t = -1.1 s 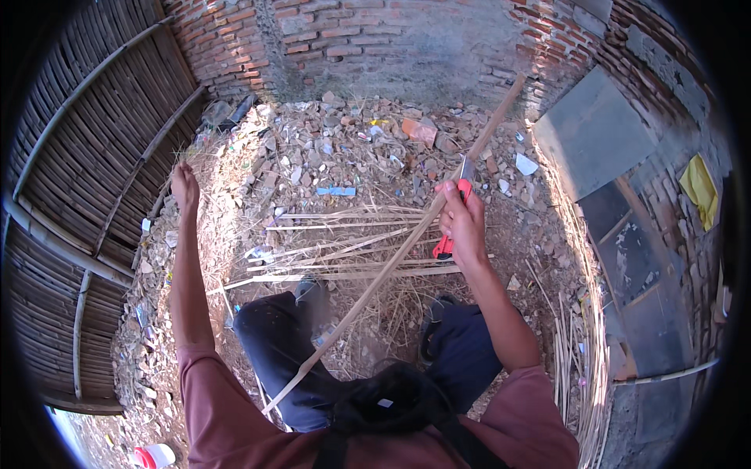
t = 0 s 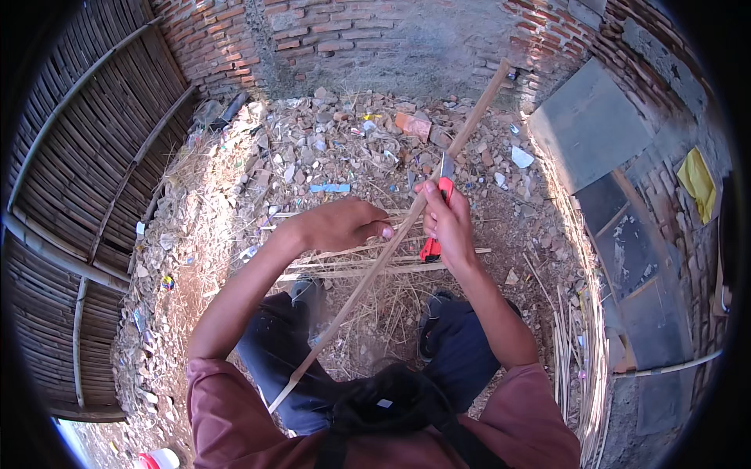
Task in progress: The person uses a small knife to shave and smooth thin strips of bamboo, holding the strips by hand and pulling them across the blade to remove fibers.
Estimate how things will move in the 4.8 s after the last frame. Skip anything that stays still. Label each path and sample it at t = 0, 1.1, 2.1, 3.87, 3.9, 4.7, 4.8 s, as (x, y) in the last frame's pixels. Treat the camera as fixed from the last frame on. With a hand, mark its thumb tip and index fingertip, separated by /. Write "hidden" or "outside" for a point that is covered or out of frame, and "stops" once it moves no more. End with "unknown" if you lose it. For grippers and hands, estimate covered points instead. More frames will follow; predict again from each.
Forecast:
long bamboo strip: (397, 239) (410, 240) (363, 231) (374, 235) (373, 236) (379, 244) (381, 245)
red utility knife: (440, 209) (465, 196) hidden (412, 199) (412, 199) (431, 177) (432, 177)
left hand: (388, 231)/(378, 234) (304, 194)/(306, 197) (375, 300)/(352, 303) (366, 324)/(347, 330) (365, 325)/(346, 331) (351, 352)/(333, 356) (349, 353)/(331, 355)
right hand: (430, 184)/(417, 192) (461, 164)/(445, 170) (467, 181)/(457, 177) (403, 199)/(408, 190) (402, 199)/(407, 189) (420, 177)/(423, 166) (420, 180)/(422, 167)

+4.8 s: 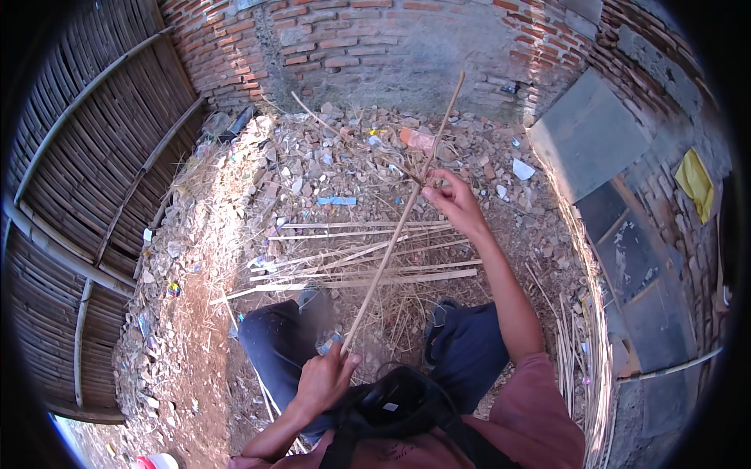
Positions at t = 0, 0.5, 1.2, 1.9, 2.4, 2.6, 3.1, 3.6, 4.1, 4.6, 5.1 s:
long bamboo strip: (388, 251) (395, 240) (366, 227) (381, 237) (381, 236) (383, 237) (358, 235) (358, 234) (358, 232) (351, 232) (369, 235)
red utility knife: (437, 188) (438, 212) (482, 190) (417, 214) (426, 213) (431, 213) (409, 245) (435, 221) (433, 228) (444, 223) (405, 227)
left hand: (357, 354)/(340, 357) (387, 259)/(386, 252) (369, 242)/(363, 239) (377, 257)/(370, 251) (379, 250)/(384, 254) (379, 249)/(385, 255) (365, 241)/(369, 255) (380, 247)/(372, 260) (366, 229)/(370, 251) (369, 228)/(381, 237) (389, 241)/(378, 242)
right hand: (425, 191)/(427, 178) (427, 192)/(417, 184) (456, 186)/(462, 171) (396, 216)/(392, 204) (404, 224)/(405, 219) (405, 217)/(408, 209) (388, 244)/(386, 217) (417, 219)/(417, 202) (426, 205)/(425, 215) (439, 192)/(430, 204) (400, 218)/(400, 222)

